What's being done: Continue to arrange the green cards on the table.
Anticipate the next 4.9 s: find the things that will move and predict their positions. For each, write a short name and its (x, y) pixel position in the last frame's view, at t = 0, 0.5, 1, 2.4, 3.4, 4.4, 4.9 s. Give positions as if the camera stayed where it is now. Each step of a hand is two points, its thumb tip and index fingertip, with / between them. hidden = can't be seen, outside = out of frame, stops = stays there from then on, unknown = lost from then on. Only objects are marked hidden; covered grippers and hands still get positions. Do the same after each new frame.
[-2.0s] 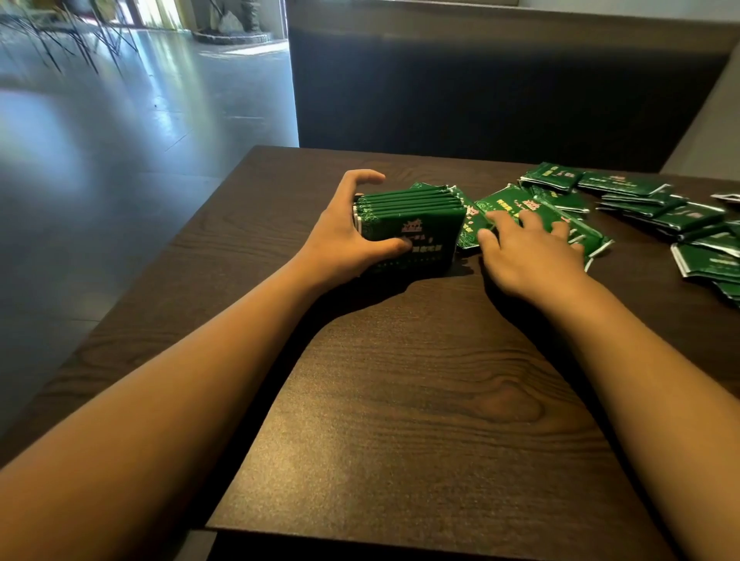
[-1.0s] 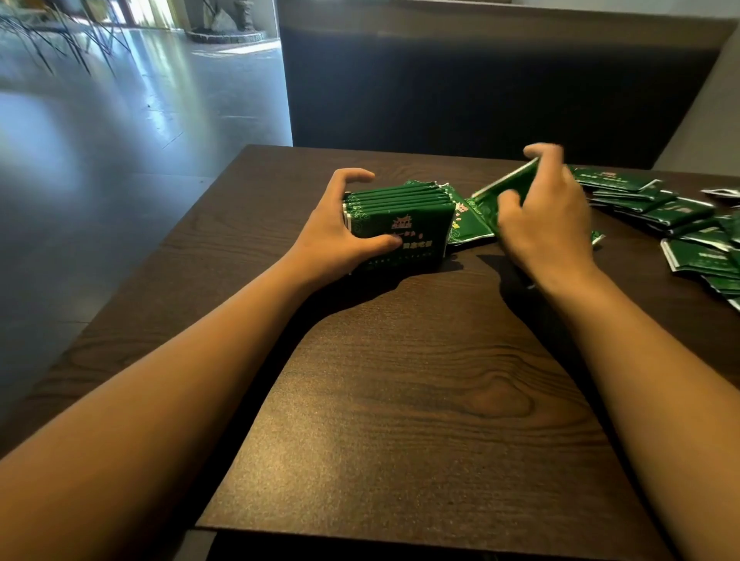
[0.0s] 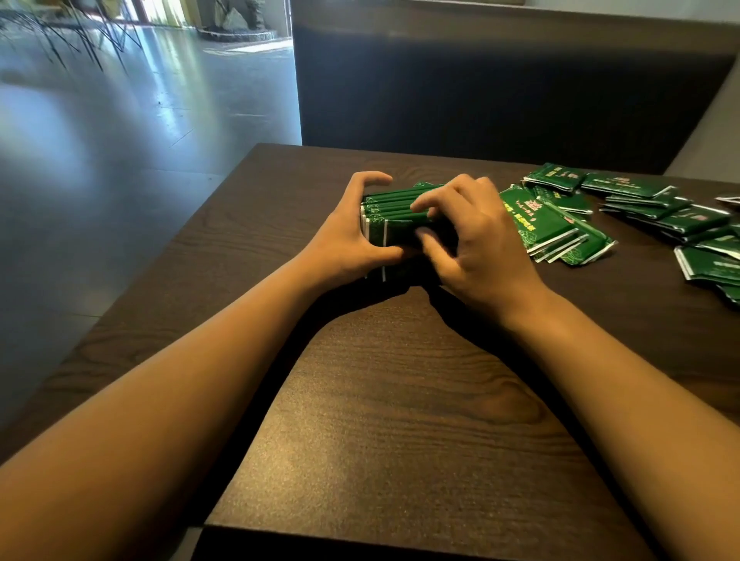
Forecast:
thick stack of green packets: (399, 226) (365, 240) (373, 244) (367, 237) (355, 241) (367, 238) (361, 229)
green packet: (414, 245) (368, 258) (377, 254) (370, 246) hidden hidden hidden
green packet: (531, 216) (531, 216) (451, 221) (463, 231) (375, 238) (342, 261) (334, 248)
green packet: (453, 226) (453, 226) (453, 226) (453, 226) hidden hidden (430, 221)
left hand: (404, 253)/(391, 184) (367, 258)/(349, 195) (363, 255)/(348, 196) (361, 246)/(342, 192) (360, 259)/(348, 195) (368, 260)/(351, 193) (357, 244)/(335, 184)
right hand: (423, 230)/(422, 205) (377, 237)/(386, 198) (436, 250)/(444, 219) (450, 253)/(494, 197) (420, 238)/(417, 214) (378, 244)/(389, 191) (407, 262)/(413, 237)

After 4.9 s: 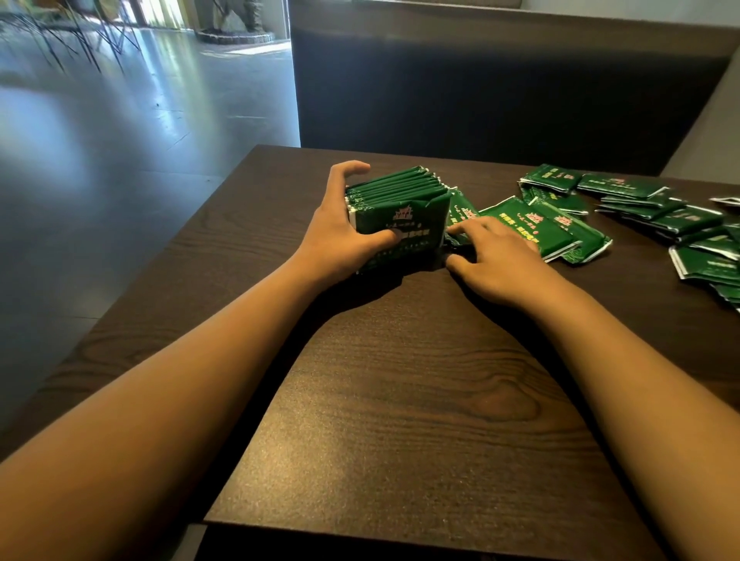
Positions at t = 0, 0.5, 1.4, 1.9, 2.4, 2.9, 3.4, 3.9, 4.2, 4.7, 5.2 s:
thick stack of green packets: (399, 220) (398, 219) (400, 220) (398, 220) (400, 218) (414, 227) (416, 234) (384, 204) (383, 205) stops
green packet: (460, 214) (469, 225) (491, 181) (468, 210) (444, 234) (421, 245) (418, 248) (390, 216) (390, 216) (388, 217) (391, 222)
green packet: hidden hidden (463, 233) (463, 233) hidden hidden hidden (458, 218) (460, 228) (463, 225) (490, 199)
left hand: (395, 236)/(371, 171) (396, 236)/(370, 171) (396, 236)/(372, 173) (399, 241)/(375, 175) (416, 248)/(381, 175) (402, 246)/(383, 171) (408, 254)/(386, 171) (383, 225)/(347, 162) (382, 224)/(345, 163) stops
right hand: (445, 255)/(448, 229) (455, 256)/(478, 209) (519, 206)/(514, 195) (508, 197)/(501, 197) (472, 222)/(472, 202) (449, 227)/(474, 159) (441, 215)/(456, 165) (457, 248)/(466, 216) (440, 251)/(471, 243) (449, 254)/(483, 176) (509, 210)/(512, 196)

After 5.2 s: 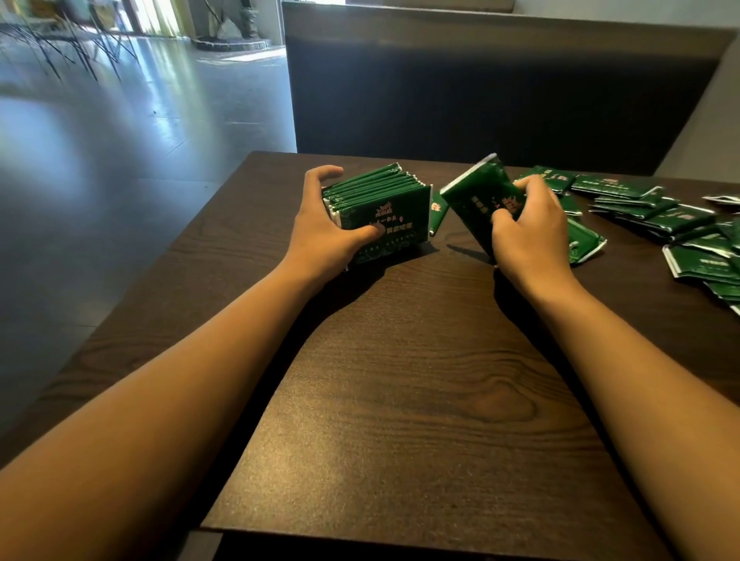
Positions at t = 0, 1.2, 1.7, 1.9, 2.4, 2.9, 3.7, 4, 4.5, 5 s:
thick stack of green packets: (380, 214) (402, 226) (419, 244) (419, 244) (406, 232) (351, 184) (358, 202) (361, 205) (365, 210) (380, 214)
green packet: (483, 202) (413, 243) (420, 262) (420, 261) (410, 246) (359, 194) (367, 209) (367, 214) (373, 220) hidden
green packet: (438, 211) (438, 211) (438, 211) (438, 211) (438, 211) (438, 211) (429, 228) (434, 233) (462, 201) (432, 230)
left hand: (377, 230)/(343, 173) (408, 255)/(375, 176) (412, 268)/(389, 177) (415, 270)/(388, 175) (407, 249)/(373, 175) (363, 200)/(303, 154) (366, 215)/(314, 165) (373, 218)/(321, 165) (373, 226)/(327, 169) (393, 234)/(346, 171)
right hand: (502, 212)/(505, 198) (420, 239)/(438, 200) (446, 202)/(445, 182) (442, 200)/(445, 180) (457, 199)/(445, 182) (415, 255)/(414, 221) (423, 262)/(445, 207) (432, 266)/(447, 194) (491, 216)/(484, 219) (452, 234)/(454, 206)

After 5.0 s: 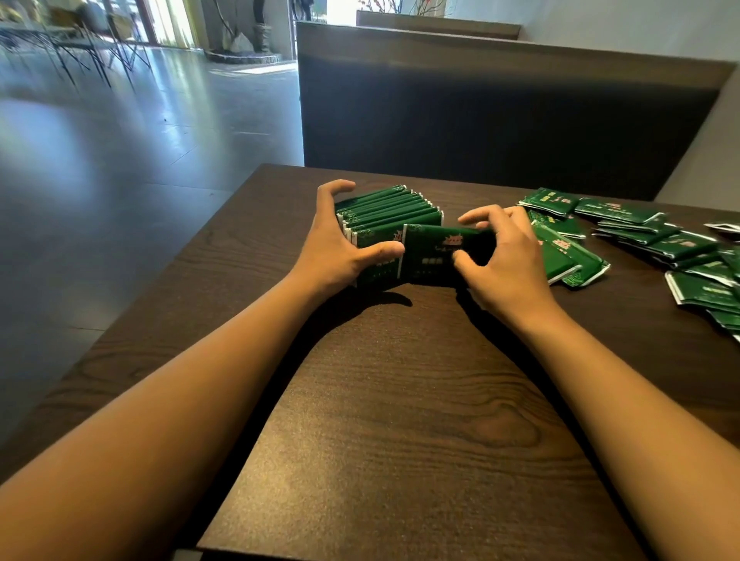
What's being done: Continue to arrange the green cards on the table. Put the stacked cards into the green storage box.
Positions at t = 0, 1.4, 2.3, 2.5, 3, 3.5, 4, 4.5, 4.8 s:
thick stack of green packets: (387, 231) (420, 262) (447, 267) (339, 299) outside outside outside outside outside
green packet: (445, 254) (421, 283) hidden hidden hidden hidden hidden hidden hidden
left hand: (400, 252)/(356, 188) (412, 285)/(383, 182) (426, 299)/(405, 241) (313, 333)/(298, 268) outside outside outside outside outside
right hand: (458, 253)/(461, 226) (425, 297)/(462, 193) (456, 308)/(488, 215) (355, 330)/(387, 230) outside outside outside outside outside

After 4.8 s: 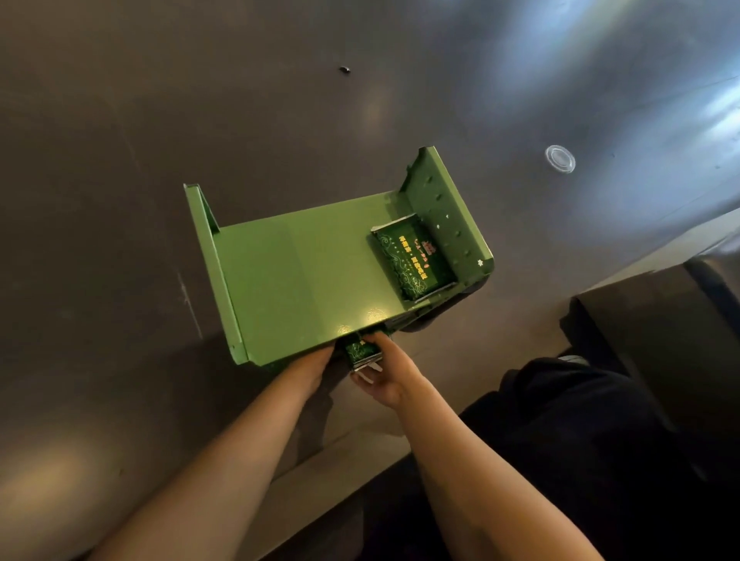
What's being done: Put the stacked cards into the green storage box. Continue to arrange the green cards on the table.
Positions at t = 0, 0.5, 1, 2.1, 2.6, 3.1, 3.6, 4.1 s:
left hand: (344, 338)/(354, 337) (338, 333)/(339, 335) (331, 329)/(328, 330) (648, 173)/(685, 194) outside outside outside outside
right hand: (357, 341)/(359, 346) (355, 329)/(351, 333) (351, 326)/(348, 325) outside/(739, 200) outside outside outside outside

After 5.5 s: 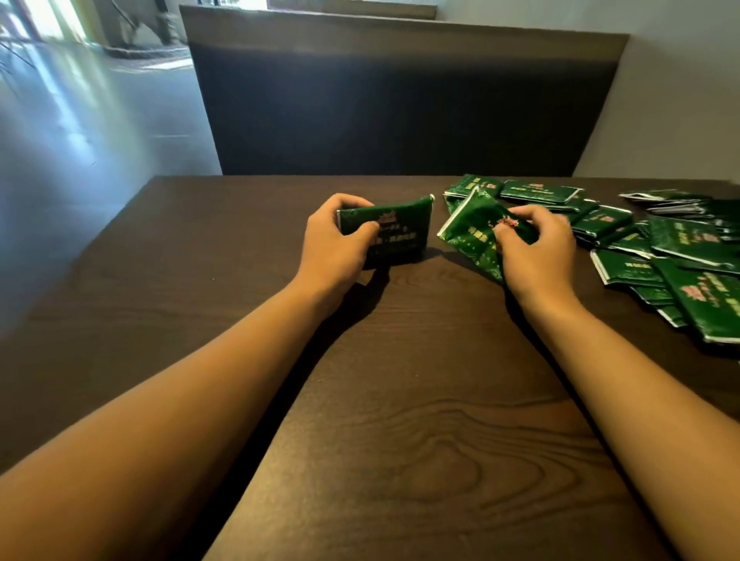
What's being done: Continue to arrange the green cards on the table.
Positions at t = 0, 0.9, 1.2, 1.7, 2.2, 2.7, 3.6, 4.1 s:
green packet: (391, 232) (404, 226) (401, 234) (395, 237) (392, 233) (397, 237) stops
green packet: (483, 232) (430, 250) (413, 246) (396, 240) (391, 235) (400, 241) stops
green packet: (474, 186) (474, 186) (474, 186) (474, 186) (461, 198) (476, 228) (481, 227) (482, 218)
left hand: (371, 224)/(369, 210) (394, 248)/(390, 207) (403, 252)/(394, 207) (381, 237)/(372, 213) (377, 235)/(367, 213) (386, 238)/(374, 215) (388, 240)/(374, 206) (383, 231)/(381, 214)
right hand: (498, 223)/(503, 215) (441, 250)/(449, 196) (421, 259)/(419, 222) (453, 241)/(477, 198) (449, 230)/(454, 211) (473, 264)/(497, 253) (497, 237)/(501, 209) (522, 219)/(523, 215)

